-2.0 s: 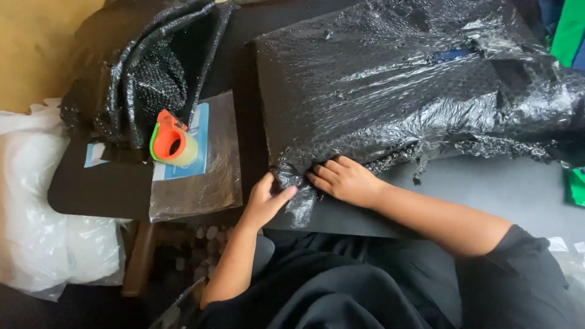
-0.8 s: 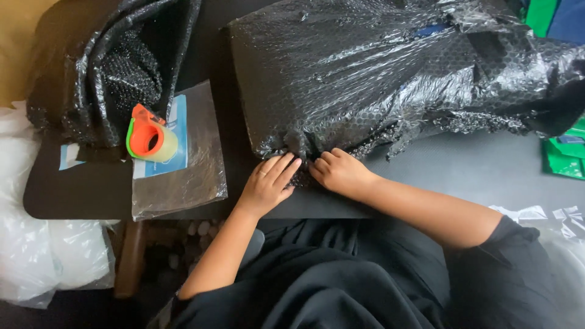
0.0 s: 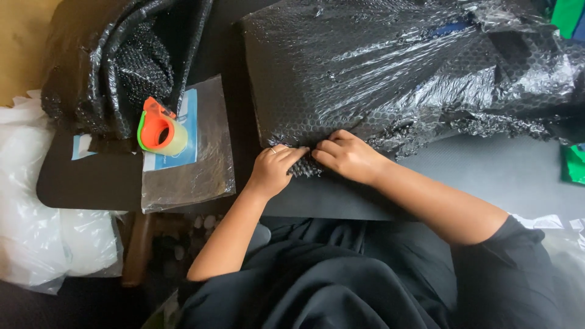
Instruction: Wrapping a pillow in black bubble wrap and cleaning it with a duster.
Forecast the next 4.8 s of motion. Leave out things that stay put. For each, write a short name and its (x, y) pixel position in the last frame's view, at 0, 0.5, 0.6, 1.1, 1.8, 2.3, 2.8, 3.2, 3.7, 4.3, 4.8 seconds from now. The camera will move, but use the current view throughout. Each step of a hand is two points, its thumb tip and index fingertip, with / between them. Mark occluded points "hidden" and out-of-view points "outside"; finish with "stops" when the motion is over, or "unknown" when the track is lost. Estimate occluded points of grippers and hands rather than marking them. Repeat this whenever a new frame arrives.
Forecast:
pillow wrapped in black bubble wrap: (379, 66) (386, 60) (386, 58) (384, 58) (397, 59) (385, 56) (390, 61) (389, 56) (377, 51) (367, 47) (364, 50)
clear tape strip: hidden hidden hidden hidden (562, 231) (562, 231) (580, 231) outside (435, 153) (269, 85) (276, 87)
left hand: (288, 157)/(307, 150) (281, 143)/(285, 141) (279, 142)/(280, 141) (278, 109)/(270, 106) (273, 91)/(271, 88) (276, 96)/(273, 94) (278, 97)/(274, 96) (270, 97)/(269, 96) (269, 95)/(268, 97) stops
right hand: (314, 155)/(316, 154) (300, 127)/(309, 128) (302, 124)/(310, 127) (297, 119)/(313, 92) (571, 127)/(582, 130) outside outside outside (326, 132)/(329, 128) (284, 102)/(280, 96) (291, 99)/(284, 84)

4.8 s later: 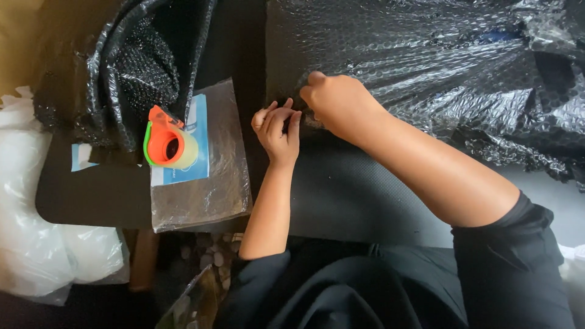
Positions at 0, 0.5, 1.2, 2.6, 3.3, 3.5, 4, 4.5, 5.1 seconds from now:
pillow wrapped in black bubble wrap: (416, 66) (414, 68) (428, 64) (469, 74) (455, 73) (477, 76) (457, 74) (471, 78) (459, 76)
clear tape strip: (307, 102) (309, 112) (335, 100) stops
left hand: (300, 110)/(296, 115) (300, 111)/(296, 114) (322, 125)/(300, 113) (499, 202)/(493, 204) (522, 224)/(509, 223) (526, 212)/(515, 210) (510, 175)/(520, 185) (550, 188)/(543, 186) (518, 170)/(528, 169)
right hand: (323, 116)/(316, 99) (317, 120)/(318, 114) (500, 115)/(516, 79) outside (477, 219)/(471, 213) (532, 222)/(521, 207) (507, 203)/(515, 207) (502, 209)/(529, 207) (512, 188)/(532, 175)

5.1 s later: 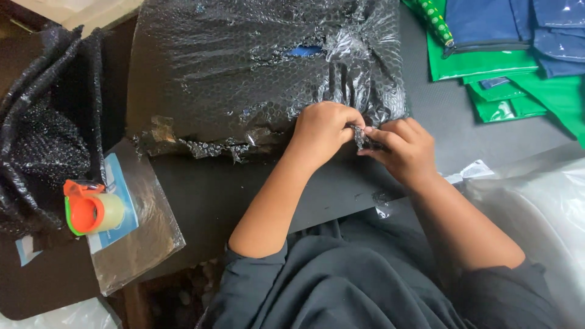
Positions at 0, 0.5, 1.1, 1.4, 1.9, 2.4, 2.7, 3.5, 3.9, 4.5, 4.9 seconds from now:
clear tape strip: (475, 170) (475, 170) (475, 170) (475, 170) (475, 170) (475, 170) (475, 170) (475, 170) (479, 176) (456, 174) (350, 154)
left hand: (353, 131)/(358, 127) (355, 155)/(355, 152) (349, 156)/(343, 136) (341, 167)/(340, 144) (342, 155)/(341, 155) (359, 163)/(361, 154) (383, 182)/(373, 150) (396, 188)/(393, 156) (412, 186)/(396, 145) (410, 172)/(397, 138) (416, 161)/(408, 136)
right hand: (362, 145)/(368, 130) (374, 134)/(378, 133) (355, 190)/(349, 188) (361, 157)/(351, 149) (362, 161)/(362, 152) (369, 132)/(367, 133) (367, 132)/(369, 131) (488, 190)/(495, 179) (490, 181)/(509, 180) (477, 166)/(466, 165) (355, 162)/(348, 147)

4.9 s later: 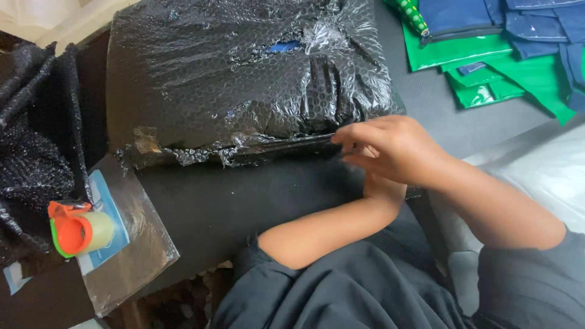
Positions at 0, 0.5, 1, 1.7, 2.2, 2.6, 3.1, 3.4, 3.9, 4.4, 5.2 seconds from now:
pillow wrapped in black bubble wrap: (251, 73) (252, 73) (252, 74) (251, 74) (253, 73) (254, 73) (250, 71) (234, 87) (216, 110) (232, 103) (228, 104)
clear tape strip: (340, 146) (344, 137) (346, 129) (346, 119) (348, 118) (346, 120) (346, 120) hidden hidden hidden hidden
left hand: (405, 150)/(395, 126) (403, 155)/(392, 135) (394, 166)/(382, 148) (401, 171)/(386, 137) (392, 183)/(383, 160) (377, 179)/(354, 138) (369, 180)/(363, 150) (318, 224)/(290, 179) (299, 227)/(273, 215) (144, 220)/(134, 197) (142, 220)/(143, 197)
right hand: (346, 155)/(337, 140) (344, 129)/(338, 135) (348, 130)/(353, 135) (344, 130)/(360, 104) (352, 127)/(362, 107) (399, 113)/(410, 94) (383, 154)/(390, 104) (326, 204)/(329, 179) (317, 51)/(343, 57) (297, 215)/(310, 201) (330, 162)/(323, 153)

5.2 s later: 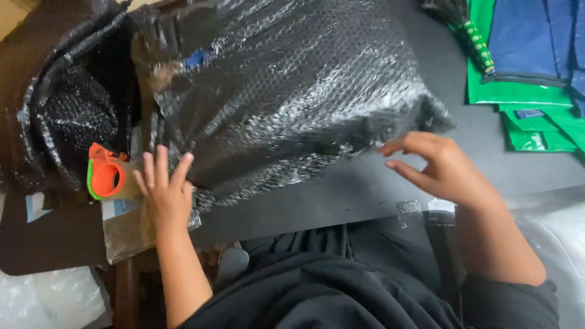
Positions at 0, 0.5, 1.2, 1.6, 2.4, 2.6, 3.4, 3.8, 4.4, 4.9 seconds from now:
pillow wrapped in black bubble wrap: (288, 91) (284, 88) (286, 84) (283, 83) (277, 85) (278, 86) (274, 89) (276, 84) stops
clear tape strip: (475, 205) (475, 205) (475, 205) (475, 205) (475, 205) (475, 205) (456, 198) (328, 185) (284, 145) (293, 134)
left hand: (180, 180)/(190, 158) (306, 189)/(305, 162) (292, 157)/(291, 153) (289, 161)/(290, 158) (293, 163)/(291, 144) (294, 162)/(292, 144) (286, 163)/(288, 145) (281, 162)/(285, 143) (279, 162)/(289, 149) (286, 161)/(293, 142)
right hand: (388, 165)/(383, 156) (312, 176)/(306, 152) (306, 154)/(312, 155) (305, 140)/(314, 143) (515, 167)/(529, 164) (511, 212)/(525, 205) (477, 206)/(472, 212) (320, 182)/(327, 181) (296, 127)/(303, 136) (297, 136)/(301, 119)

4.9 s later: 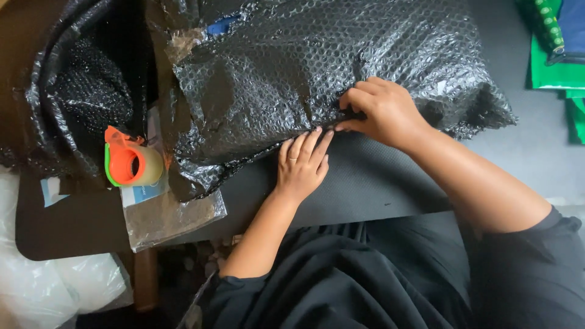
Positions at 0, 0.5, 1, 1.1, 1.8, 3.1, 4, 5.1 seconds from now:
pillow wrapped in black bubble wrap: (322, 66) (323, 68) (327, 65) (327, 63) (358, 63) (343, 72) (346, 66) (348, 74)
left hand: (324, 154)/(334, 134) (324, 154)/(333, 134) (317, 164)/(326, 151) (281, 157)/(282, 143) (248, 214)/(244, 195) (286, 200)/(294, 191) (299, 202)/(274, 188) (270, 180)/(265, 173)
right hand: (340, 127)/(348, 109) (352, 133)/(349, 108) (344, 130)/(352, 111) (347, 129)/(356, 111) (395, 145)/(408, 164) (301, 200)/(303, 196) (290, 173)/(292, 165) (289, 175)/(287, 167)

